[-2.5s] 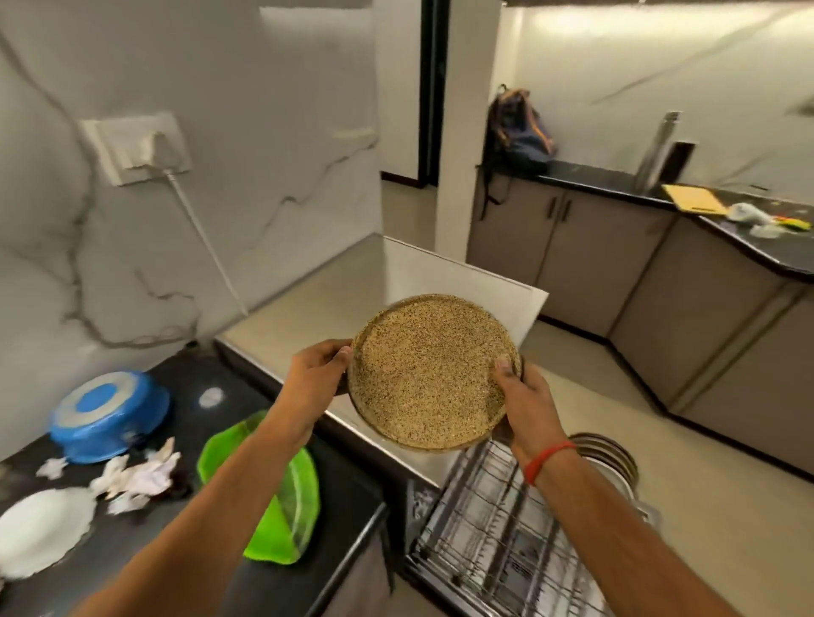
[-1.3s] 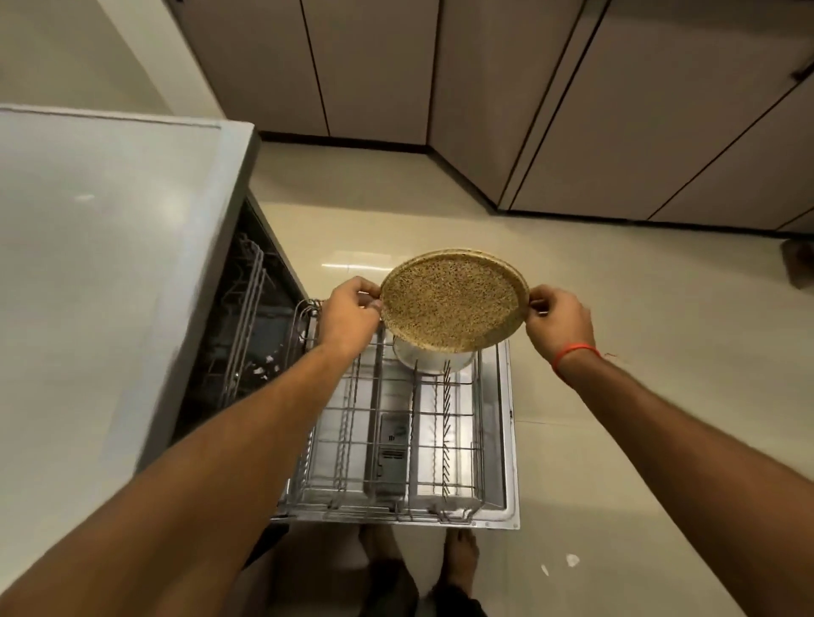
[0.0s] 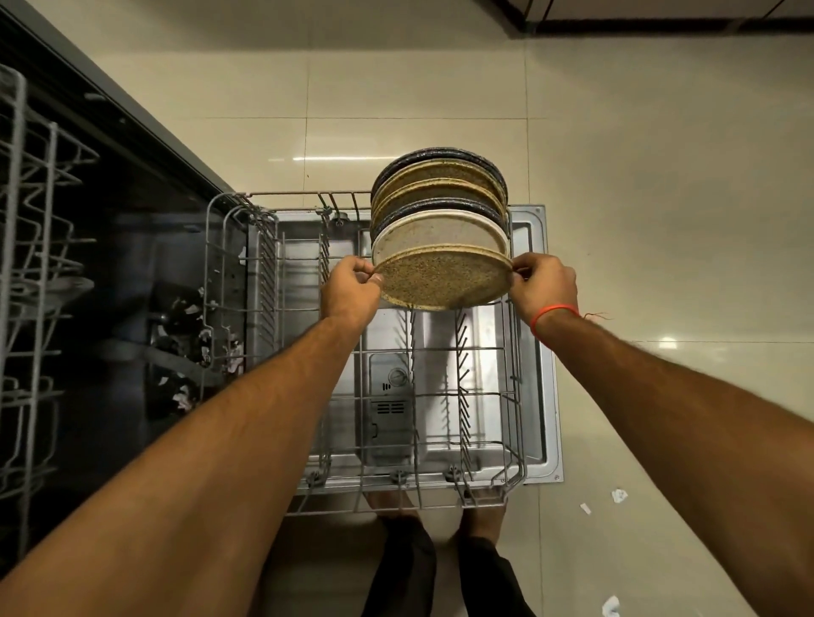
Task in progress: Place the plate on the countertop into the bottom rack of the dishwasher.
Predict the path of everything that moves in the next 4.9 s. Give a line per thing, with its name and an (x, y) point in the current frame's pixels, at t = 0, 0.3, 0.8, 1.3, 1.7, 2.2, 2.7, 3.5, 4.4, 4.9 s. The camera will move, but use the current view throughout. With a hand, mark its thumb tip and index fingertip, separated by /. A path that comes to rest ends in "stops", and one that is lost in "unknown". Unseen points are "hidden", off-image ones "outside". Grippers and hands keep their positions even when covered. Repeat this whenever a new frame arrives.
left hand: (378, 275)/(373, 270) (384, 272)/(381, 260) (384, 323)/(356, 284) unknown
right hand: (516, 276)/(505, 270) (495, 279)/(499, 255) (486, 312)/(509, 273) unknown

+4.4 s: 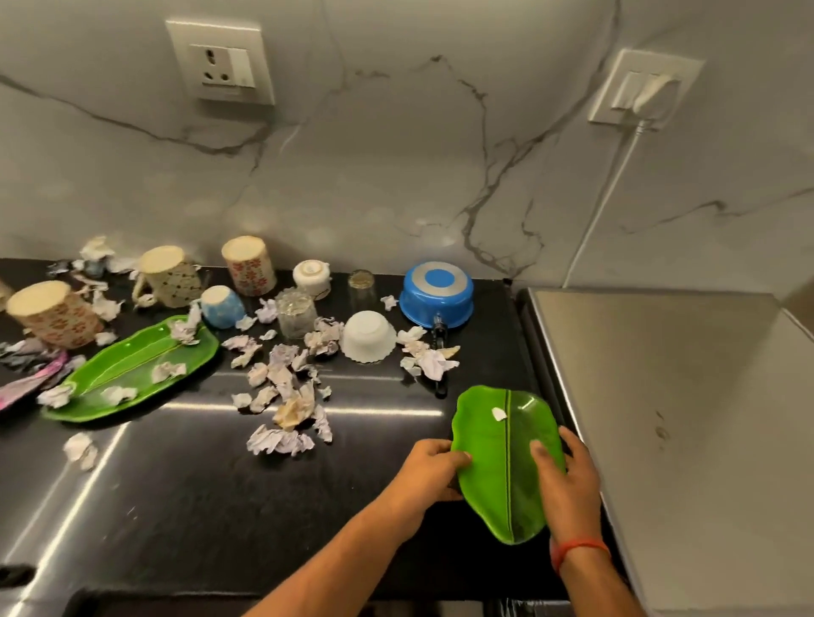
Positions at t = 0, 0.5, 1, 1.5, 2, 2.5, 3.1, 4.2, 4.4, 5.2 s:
green leaf-shaped plate: (507, 461) (528, 429) outside outside outside outside outside outside outside outside
left hand: (465, 461)/(476, 462) (533, 480)/(548, 486) (733, 571)/(726, 557) outside outside outside outside outside outside outside
right hand: (529, 444)/(551, 425) (567, 457)/(564, 416) outside outside outside outside outside outside outside outside

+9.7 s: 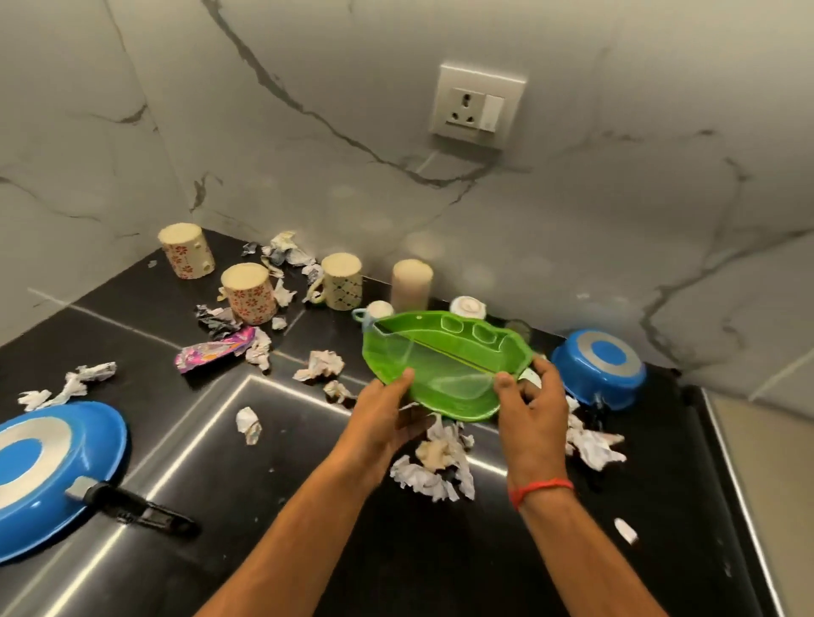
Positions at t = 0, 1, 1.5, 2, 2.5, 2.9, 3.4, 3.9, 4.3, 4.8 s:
green leaf-shaped plate: (445, 363) outside outside outside outside outside outside outside outside outside
left hand: (411, 374)/(419, 373) outside outside outside outside outside outside outside outside outside
right hand: (498, 370)/(515, 349) outside unknown

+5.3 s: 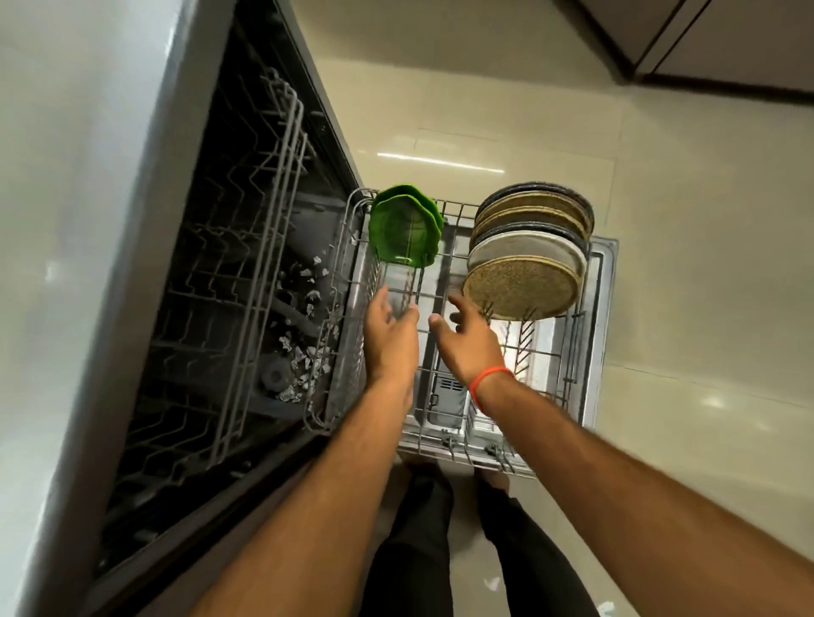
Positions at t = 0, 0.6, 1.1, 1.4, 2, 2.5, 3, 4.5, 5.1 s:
left hand: (414, 308)/(385, 284) (376, 471)/(335, 378) unknown
right hand: (433, 314)/(448, 291) (456, 374)/(458, 304) unknown

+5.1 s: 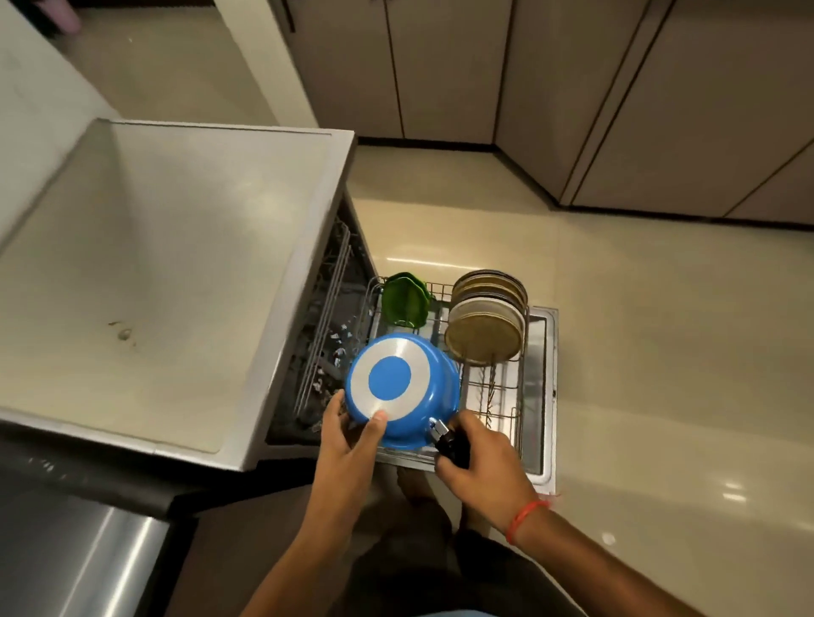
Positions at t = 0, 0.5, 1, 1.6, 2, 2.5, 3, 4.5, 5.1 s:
blue saucepan with black handle: (402, 388) (400, 364) (394, 351) (395, 341) (394, 345) (397, 344) stops
left hand: (386, 410)/(355, 385) (397, 375)/(378, 381) (385, 351)/(375, 351) (384, 347)/(374, 336) (383, 353)/(372, 342) (382, 352)/(374, 344) (383, 346)/(365, 342) (447, 424)/(411, 417) (466, 455)/(434, 464)
right hand: (439, 459)/(445, 436) (400, 414)/(410, 398) (387, 390)/(398, 380) (385, 379)/(396, 373) (390, 385)/(395, 377) (390, 380)/(395, 378) (413, 373)/(411, 369) (471, 427)/(480, 412) (478, 441)/(482, 425)

